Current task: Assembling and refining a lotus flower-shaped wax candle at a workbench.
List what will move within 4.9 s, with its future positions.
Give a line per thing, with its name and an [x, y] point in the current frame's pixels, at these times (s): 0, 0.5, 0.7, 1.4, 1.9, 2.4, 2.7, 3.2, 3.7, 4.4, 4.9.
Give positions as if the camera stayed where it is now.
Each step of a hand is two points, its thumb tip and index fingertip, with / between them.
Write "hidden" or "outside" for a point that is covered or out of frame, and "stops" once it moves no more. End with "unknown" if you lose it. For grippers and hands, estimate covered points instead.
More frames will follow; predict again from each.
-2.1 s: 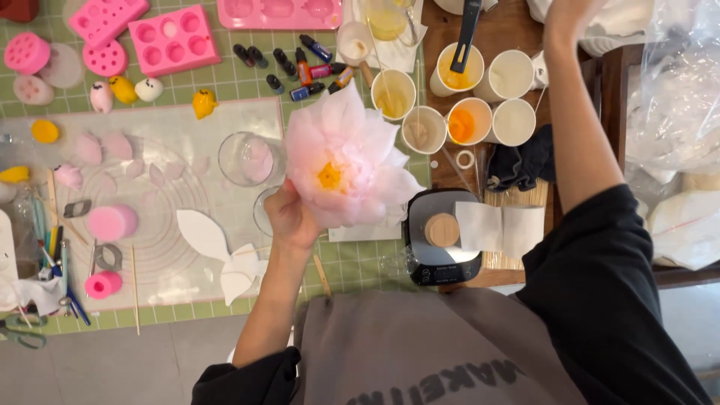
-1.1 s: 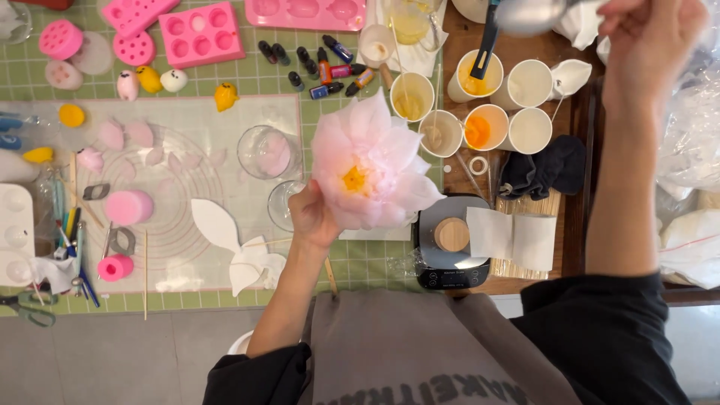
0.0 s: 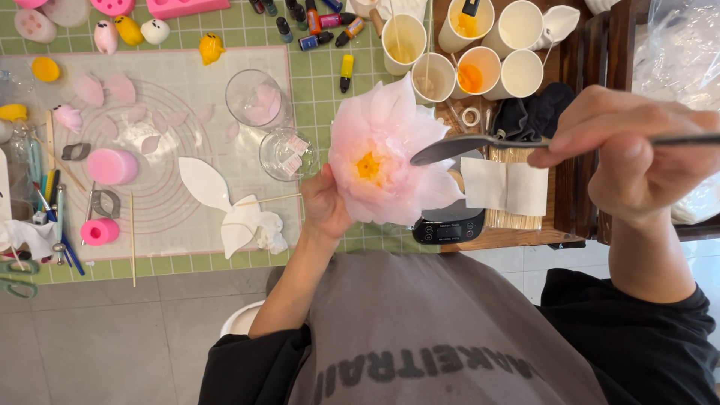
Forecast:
pink wax lotus flower: [390, 155] [388, 157] [390, 157] [374, 157] [376, 166] [373, 167] [378, 162] [382, 167] [382, 171] [381, 165] [381, 163]
metal spoon: [551, 143] [539, 161] [543, 160] hidden hidden hidden hidden hidden hidden hidden hidden
left hand: [326, 166]/[364, 143] [323, 169]/[363, 143] [323, 170]/[362, 145] [307, 184]/[344, 156] [307, 194]/[335, 170] [308, 202]/[348, 152] [314, 195]/[352, 141] [320, 199]/[353, 144] [325, 200]/[363, 149] [323, 195]/[354, 142] [322, 192]/[355, 140]
right hand: [630, 127]/[571, 132] [619, 180]/[561, 155] [646, 167]/[578, 148] [433, 141]/[408, 147] [420, 155]/[414, 142] [451, 186]/[455, 163] [415, 202]/[414, 183] [427, 188]/[417, 163] [411, 189]/[399, 162] [439, 200]/[432, 177] [431, 217]/[426, 192]

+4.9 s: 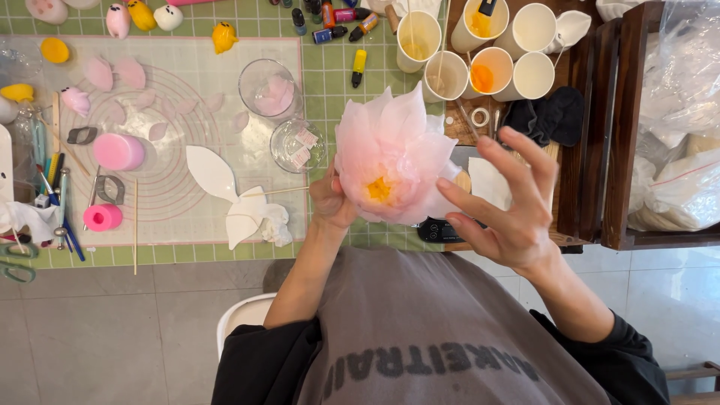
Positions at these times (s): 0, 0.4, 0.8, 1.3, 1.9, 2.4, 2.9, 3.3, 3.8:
pink wax lotus flower: [395, 158] [396, 158] [397, 158] [391, 154] [418, 133] [466, 163] [497, 163] [474, 174] [465, 176]
left hand: [335, 184]/[369, 134] [336, 184]/[369, 138] [338, 185]/[369, 136] [335, 178]/[364, 134] [420, 186]/[389, 104] [465, 217]/[508, 203] [494, 290]/[507, 252] [417, 112]/[443, 77] [415, 86]/[425, 68]
right hand: [445, 211]/[443, 185] [428, 219]/[430, 189] [430, 216]/[434, 187] [426, 220]/[423, 195] [489, 159]/[454, 126] [504, 165]/[471, 152] [496, 159]/[467, 140] [503, 149]/[469, 135] [512, 159]/[463, 127]

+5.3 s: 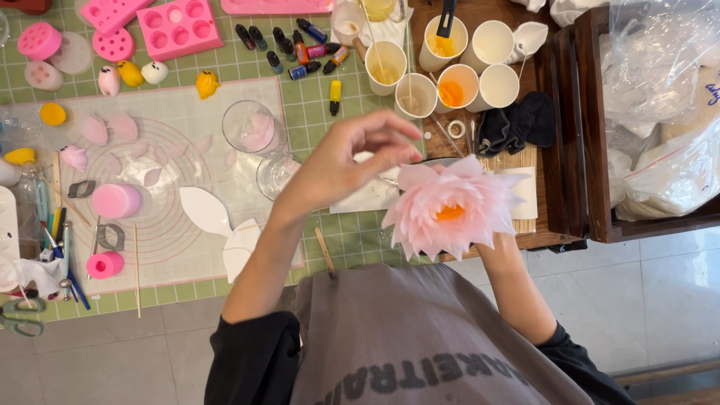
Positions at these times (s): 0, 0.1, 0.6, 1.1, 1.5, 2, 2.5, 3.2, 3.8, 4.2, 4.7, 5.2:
pink wax lotus flower: [452, 206] [459, 215] [461, 230] [456, 232] [443, 212] [433, 171] [421, 147] [440, 140] [442, 142] [433, 146] [456, 164] [466, 170]
left hand: [410, 154]/[418, 139] [412, 174]/[421, 153] [429, 218]/[440, 175] [431, 216]/[445, 172] [411, 165]/[424, 140] [377, 126]/[391, 115] [392, 150]/[376, 104] [387, 116]/[387, 100] [393, 111]/[391, 93] [402, 102]/[400, 82] [440, 144]/[442, 116] [453, 162]/[457, 133]
right hand: [442, 195]/[434, 181] [445, 205]/[433, 195] [483, 207]/[435, 197] [475, 207]/[437, 197] [439, 193]/[424, 185] [439, 149]/[422, 141] [450, 118]/[418, 123] [460, 119]/[429, 117] [459, 118]/[427, 120] [454, 124]/[421, 124] [476, 123]/[444, 126] [483, 134]/[443, 140]

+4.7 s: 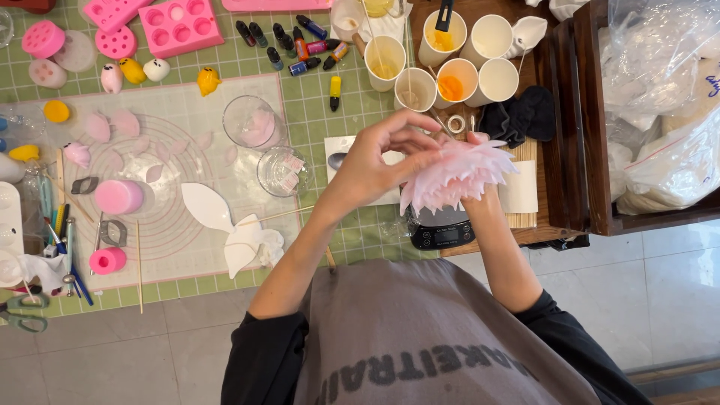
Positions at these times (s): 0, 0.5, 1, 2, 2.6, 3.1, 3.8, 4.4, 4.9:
pink wax lotus flower: [456, 174] [465, 181] [444, 169] [429, 161] [429, 136] [418, 133] [414, 151] [401, 150] [401, 220]
left hand: [437, 160]/[438, 132] [450, 178]/[453, 150] [426, 139]/[424, 121] [387, 107]/[391, 103] [354, 110]/[361, 105] [326, 138]/[339, 124] [428, 304]/[436, 278] [419, 302]/[430, 272] [378, 232]/[385, 203]
right hand: [474, 135]/[443, 138] [481, 145]/[441, 152] [452, 136]/[428, 135] [427, 144]/[413, 141] [441, 114]/[414, 118] [445, 120]/[409, 109] [419, 160]/[395, 143] [417, 166]/[392, 152] [427, 202]/[394, 187]

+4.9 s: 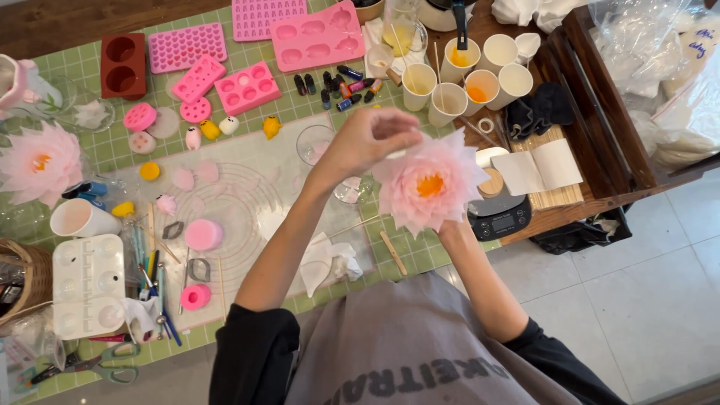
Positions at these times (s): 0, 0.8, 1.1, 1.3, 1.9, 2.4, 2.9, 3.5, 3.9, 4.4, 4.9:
pink wax lotus flower: [431, 181] [464, 212] [462, 218] [463, 215] [457, 210] [441, 215] [438, 211] [427, 202] [428, 202] [438, 213] [461, 211]
left hand: [417, 142]/[418, 126] [435, 148]/[439, 151] [433, 149]/[431, 151] [439, 154]/[435, 159] [440, 168]/[437, 169] [419, 163]/[414, 167] [413, 165]/[407, 173] [388, 147]/[404, 161] [396, 154]/[405, 178] [416, 183]/[417, 180] [437, 187]/[432, 184]
right hand: [450, 160]/[420, 154] [455, 192]/[433, 188] [461, 202]/[440, 199] [453, 191]/[430, 189] [455, 181]/[429, 179] [443, 197]/[432, 195] [422, 206]/[419, 197] [430, 185]/[416, 181] [429, 184]/[413, 179] [442, 177]/[414, 185] [473, 170]/[445, 192]

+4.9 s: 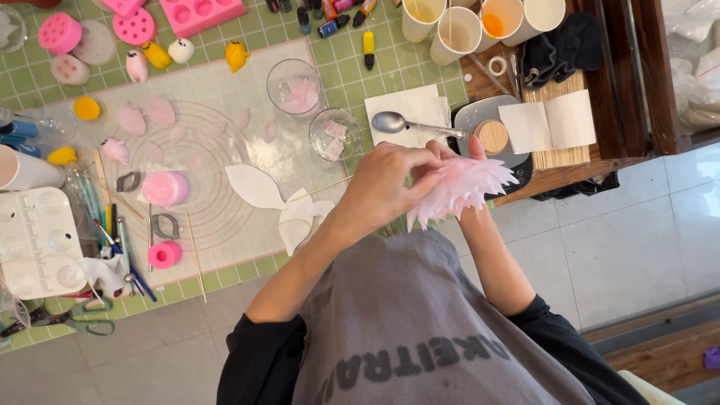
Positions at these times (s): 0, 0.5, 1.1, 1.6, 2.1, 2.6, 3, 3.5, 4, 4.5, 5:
pink wax lotus flower: [461, 188] [471, 168] [488, 154] [497, 131] [536, 166] [542, 163] [550, 160] [533, 165] [520, 169] [536, 148] [499, 85]
single pale pink wax petal: hidden [400, 126] outside outside outside outside outside hidden hidden hidden hidden
left hand: [439, 178]/[434, 172] [385, 116]/[389, 117] outside outside outside outside outside outside outside outside [453, 68]/[469, 66]
right hand: [480, 138]/[445, 165] [479, 136]/[453, 128] [502, 136]/[474, 130] [510, 110]/[490, 100] [544, 181]/[523, 173] [558, 135]/[536, 127] [563, 135]/[544, 126] unknown

